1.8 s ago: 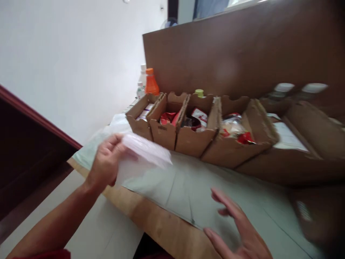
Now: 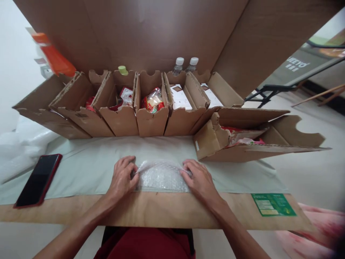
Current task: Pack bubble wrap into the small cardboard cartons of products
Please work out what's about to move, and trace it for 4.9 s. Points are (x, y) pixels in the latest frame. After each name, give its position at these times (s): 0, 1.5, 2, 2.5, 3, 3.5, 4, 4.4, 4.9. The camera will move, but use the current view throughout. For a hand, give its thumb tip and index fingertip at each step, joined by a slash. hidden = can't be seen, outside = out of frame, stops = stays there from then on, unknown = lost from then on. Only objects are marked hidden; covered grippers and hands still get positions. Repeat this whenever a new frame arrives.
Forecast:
cardboard carton with red and pink snack packets: (245, 138) (245, 138) (245, 138) (245, 138) (245, 138) (245, 138) (245, 144) (246, 143) (253, 141)
bubble wrap strip: (161, 177) (155, 177) (153, 178) (146, 177) (149, 194) (309, 122) (269, 134) (226, 148) (235, 147)
left hand: (134, 171)/(135, 172) (146, 191)/(154, 186) (144, 187)/(151, 181) (133, 192)/(130, 179) (145, 190)/(138, 173) (218, 166)/(235, 141) (227, 161)/(237, 167) (232, 163)/(242, 166) (213, 161)/(210, 136)
right hand: (183, 170)/(183, 170) (166, 194)/(161, 190) (163, 188)/(157, 184) (157, 183)/(150, 180) (157, 205)/(161, 180) (332, 126)/(320, 121) (294, 131)/(284, 132) (233, 145)/(227, 149) (305, 154)/(307, 146)

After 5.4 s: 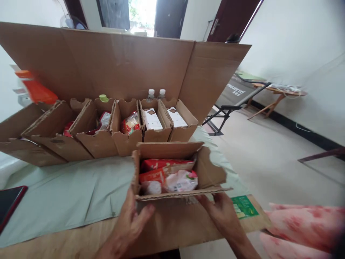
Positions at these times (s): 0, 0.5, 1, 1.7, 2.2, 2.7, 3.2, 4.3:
cardboard carton with red and pink snack packets: (172, 175) (160, 164) (159, 163) (204, 172) (216, 177) (207, 133) (190, 125) (190, 125)
cardboard carton with white box: (180, 122) (180, 122) (180, 122) (180, 122) (180, 122) (180, 122) (180, 122) (217, 187)
bubble wrap strip: (153, 188) (134, 173) (135, 173) (201, 188) (214, 189) (210, 139) hidden hidden
left hand: (150, 199)/(144, 177) (124, 182)/(122, 159) (123, 183)/(122, 161) (199, 230)/(178, 187) (163, 207)/(168, 188) (158, 210)/(167, 201) (158, 210)/(167, 202) (176, 198)/(171, 171)
right hand: (197, 188)/(197, 186) (183, 177)/(182, 174) (186, 175)/(185, 170) (242, 161)/(223, 148) (205, 210)/(207, 203) (208, 150)/(208, 147) (200, 140)/(201, 129) (229, 223)/(236, 212)

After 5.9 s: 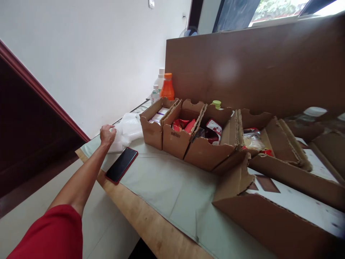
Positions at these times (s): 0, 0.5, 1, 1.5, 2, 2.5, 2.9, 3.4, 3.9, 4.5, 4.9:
bubble wrap strip: (115, 140) (169, 186) outside outside outside outside outside outside outside outside (197, 223)
left hand: (117, 122)/(112, 119) (151, 165)/(152, 163) outside/(197, 254) (201, 249)/(209, 258) (193, 235)/(199, 230) (180, 232)/(178, 237) (189, 203)/(198, 193) (193, 241)/(204, 225) (173, 212)/(171, 209) (199, 194)/(208, 182) (184, 251)/(194, 227)

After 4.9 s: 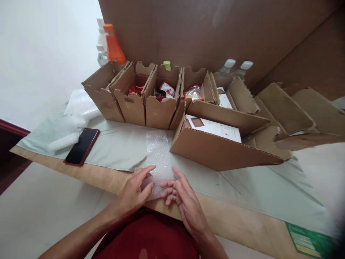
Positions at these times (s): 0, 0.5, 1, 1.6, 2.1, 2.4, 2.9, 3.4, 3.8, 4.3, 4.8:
bubble wrap strip: (158, 164) (159, 163) (158, 170) (157, 176) (154, 175) (150, 182) (207, 188) (258, 140) (250, 137) (259, 135) (258, 143)
left hand: (150, 184)/(155, 167) (154, 170)/(156, 155) (148, 185)/(153, 177) (148, 181)/(152, 173) (147, 175)/(149, 166) (141, 186)/(134, 167) (166, 191)/(162, 161) (170, 196)/(174, 185) (167, 183)/(172, 178) (170, 163)/(173, 155) (200, 153)/(192, 137)
right hand: (179, 181)/(172, 169) (172, 193)/(161, 186) (168, 190)/(163, 184) (165, 193)/(161, 186) (162, 188)/(158, 179) (160, 188)/(156, 179) (221, 196)/(216, 184) (266, 133)/(268, 139) (259, 137)/(252, 139) outside/(337, 139) (239, 162)/(242, 152)

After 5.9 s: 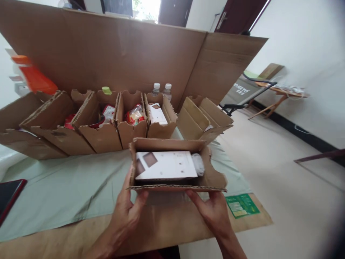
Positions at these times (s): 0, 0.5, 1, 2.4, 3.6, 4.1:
cardboard carton with white box: (171, 168) (210, 171) (205, 155) (187, 126) (186, 119) (186, 119)
cardboard carton with white box: (160, 117) (160, 117) (160, 117) (160, 117) (160, 117) (183, 174)
bubble wrap strip: (198, 165) (235, 185) (223, 171) hidden hidden hidden
left hand: (144, 188)/(135, 166) (174, 164)/(165, 150) (200, 188)/(185, 161) (191, 212)/(198, 185) (198, 236)/(200, 220) (137, 196)/(137, 179)
right hand: (187, 185)/(190, 173) (230, 206)/(234, 195) (206, 184)/(204, 177) (188, 147)/(191, 151) (166, 136)/(163, 123) (220, 214)/(210, 202)

